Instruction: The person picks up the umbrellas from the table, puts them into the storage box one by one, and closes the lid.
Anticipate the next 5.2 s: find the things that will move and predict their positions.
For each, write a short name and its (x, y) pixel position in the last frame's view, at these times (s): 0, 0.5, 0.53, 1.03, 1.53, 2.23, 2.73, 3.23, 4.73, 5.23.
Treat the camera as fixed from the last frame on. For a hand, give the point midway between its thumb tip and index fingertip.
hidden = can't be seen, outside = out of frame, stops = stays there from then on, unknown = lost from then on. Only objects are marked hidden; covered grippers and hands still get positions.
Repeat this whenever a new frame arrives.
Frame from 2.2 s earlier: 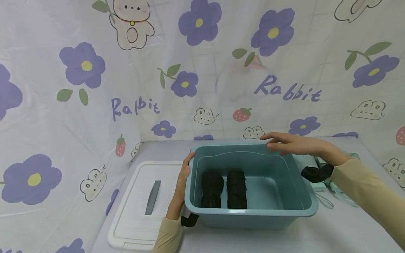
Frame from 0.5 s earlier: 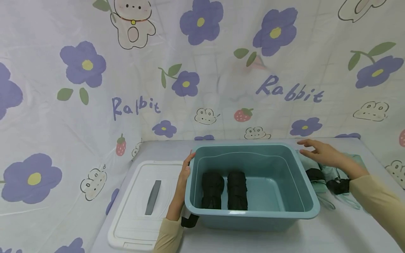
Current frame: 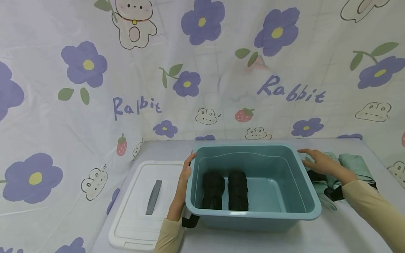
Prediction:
mint green folded umbrella: (315, 174) (315, 174) (315, 174) (314, 173) (314, 173) (312, 167) (313, 166) (311, 163) (287, 158) (274, 165)
right hand: (293, 154) (293, 157) (293, 157) (290, 157) (291, 155) (295, 149) (297, 147) (295, 144) (276, 136) (265, 144)

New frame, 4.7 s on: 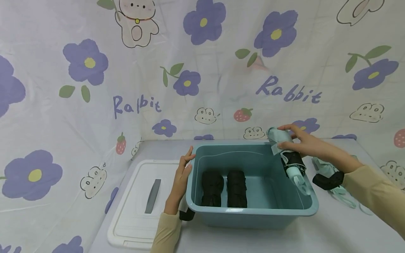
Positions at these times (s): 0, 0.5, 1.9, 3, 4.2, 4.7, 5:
mint green folded umbrella: (287, 154) (276, 162) (260, 183) (243, 190) stops
right hand: (275, 135) (264, 142) (248, 163) (237, 173) (238, 170) stops

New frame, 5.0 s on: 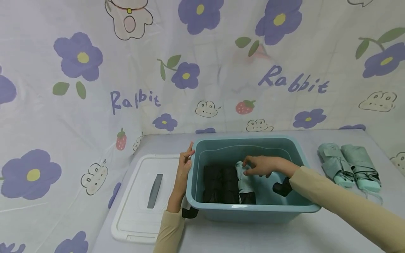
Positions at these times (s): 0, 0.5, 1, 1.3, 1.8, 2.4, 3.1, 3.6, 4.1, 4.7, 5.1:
right hand: (242, 165) (252, 156) (261, 152) (264, 145) (272, 134) (289, 126) (297, 136) (302, 142) (307, 148) (313, 152) (315, 154)

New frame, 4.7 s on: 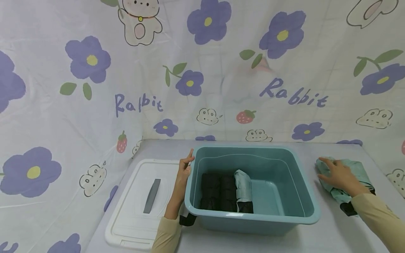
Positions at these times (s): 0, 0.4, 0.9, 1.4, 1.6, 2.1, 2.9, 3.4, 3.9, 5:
mint green folded umbrella with loose fabric: (333, 179) (334, 179) (335, 179) (335, 178) (334, 179) (330, 169) (325, 163) (318, 158) (315, 154) (297, 154)
right hand: (311, 164) (313, 165) (311, 167) (311, 166) (313, 165) (318, 155) (313, 147) (308, 143) (305, 138) (289, 136)

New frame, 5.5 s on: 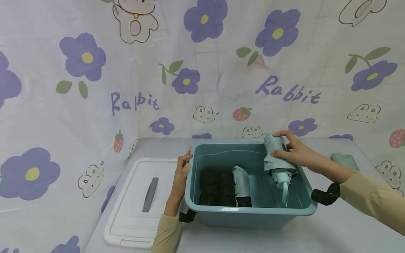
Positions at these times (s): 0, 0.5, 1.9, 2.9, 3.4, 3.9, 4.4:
mint green folded umbrella with loose fabric: (278, 160) (268, 168) (256, 186) (259, 188) stops
right hand: (270, 142) (259, 151) (247, 169) (250, 171) (249, 169) (253, 161) (263, 145)

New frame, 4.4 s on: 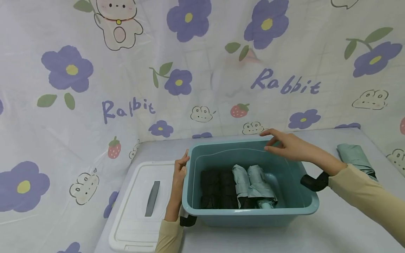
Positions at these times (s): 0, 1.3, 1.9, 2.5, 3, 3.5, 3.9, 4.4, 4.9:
mint green folded umbrella: (358, 164) (358, 164) (358, 164) (358, 164) (349, 168) (350, 167) (348, 168) (346, 169) (342, 163)
right hand: (260, 142) (302, 135) (313, 142) (325, 149) (331, 153) (333, 153) (334, 155) (330, 154) (324, 147)

